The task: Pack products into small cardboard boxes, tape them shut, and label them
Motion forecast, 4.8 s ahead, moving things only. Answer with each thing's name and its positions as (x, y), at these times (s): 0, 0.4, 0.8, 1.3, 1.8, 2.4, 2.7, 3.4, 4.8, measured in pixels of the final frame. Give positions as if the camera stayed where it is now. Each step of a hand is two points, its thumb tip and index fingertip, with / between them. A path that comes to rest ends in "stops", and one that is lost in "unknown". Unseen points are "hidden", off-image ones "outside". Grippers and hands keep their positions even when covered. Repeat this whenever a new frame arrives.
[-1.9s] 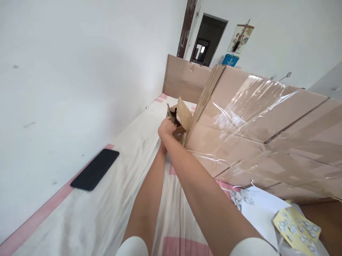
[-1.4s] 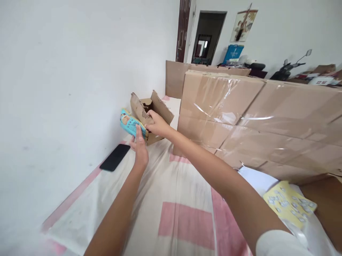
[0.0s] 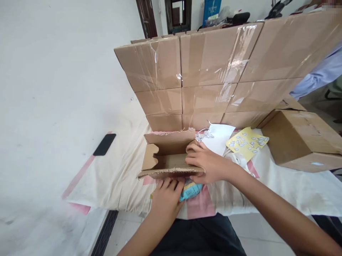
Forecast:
small brown cardboard box: (171, 156) (174, 153) (175, 158) (176, 155) (175, 156) (175, 155) (170, 164) (170, 167) (171, 161)
turquoise and yellow snack packet: (184, 191) (164, 166) (175, 120) (188, 142) (187, 152) (195, 143) (195, 143) (195, 143) hidden
left hand: (179, 199)/(183, 180) (149, 183)/(149, 158) (165, 139)/(162, 122) (171, 152)/(179, 143) (175, 162)/(184, 151) (172, 158)/(161, 160) (161, 186)/(168, 185) (158, 171)/(153, 169) (146, 166)/(153, 157)
right hand: (193, 177)/(194, 171) (192, 172)/(191, 159) (196, 167)/(209, 157) (197, 167)/(208, 158) (198, 165)/(209, 157) (197, 165)/(206, 155) (212, 176)/(203, 149) (209, 179)/(191, 163) (194, 160)/(188, 150)

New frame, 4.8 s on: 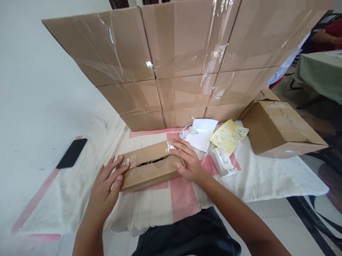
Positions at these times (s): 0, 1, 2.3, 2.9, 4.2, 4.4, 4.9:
small brown cardboard box: (151, 166) (144, 166) stops
strip of clear tape: hidden hidden (233, 175) (232, 175) (229, 188) (216, 196) (177, 213)
left hand: (120, 177)/(128, 164) (229, 175)/(233, 156) (229, 174)/(224, 150) (232, 175)/(224, 150) (223, 183)/(227, 161) (219, 201)/(219, 189) (174, 217)/(178, 220)
right hand: (175, 163)/(168, 152) (235, 164)/(232, 168) (233, 172)/(241, 187) (230, 174)/(239, 187) (232, 190)/(232, 197) (221, 199)/(222, 204) (180, 211)/(179, 213)

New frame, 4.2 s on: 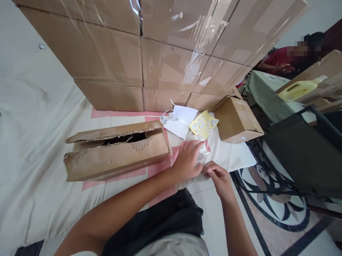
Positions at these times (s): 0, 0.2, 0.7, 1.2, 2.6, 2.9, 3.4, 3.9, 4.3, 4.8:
small brown cardboard box: (119, 151) (119, 151) (119, 151) (120, 148) (123, 143) stops
strip of clear tape: (204, 166) (196, 174) (160, 195) (82, 160) (95, 141) stops
left hand: (199, 163)/(205, 144) (199, 177)/(197, 167) (157, 199)/(161, 201) (61, 171)/(71, 178) (76, 140)/(78, 128) (90, 138)/(85, 125) (88, 136)/(79, 122) unknown
right hand: (207, 167)/(206, 173) (199, 175)/(199, 180) (162, 193)/(161, 195) (134, 156)/(126, 137) (133, 156)/(129, 141) (130, 157)/(128, 142) (169, 144)/(160, 138) (208, 117)/(204, 116) (205, 118)/(202, 114) (197, 123)/(195, 122)

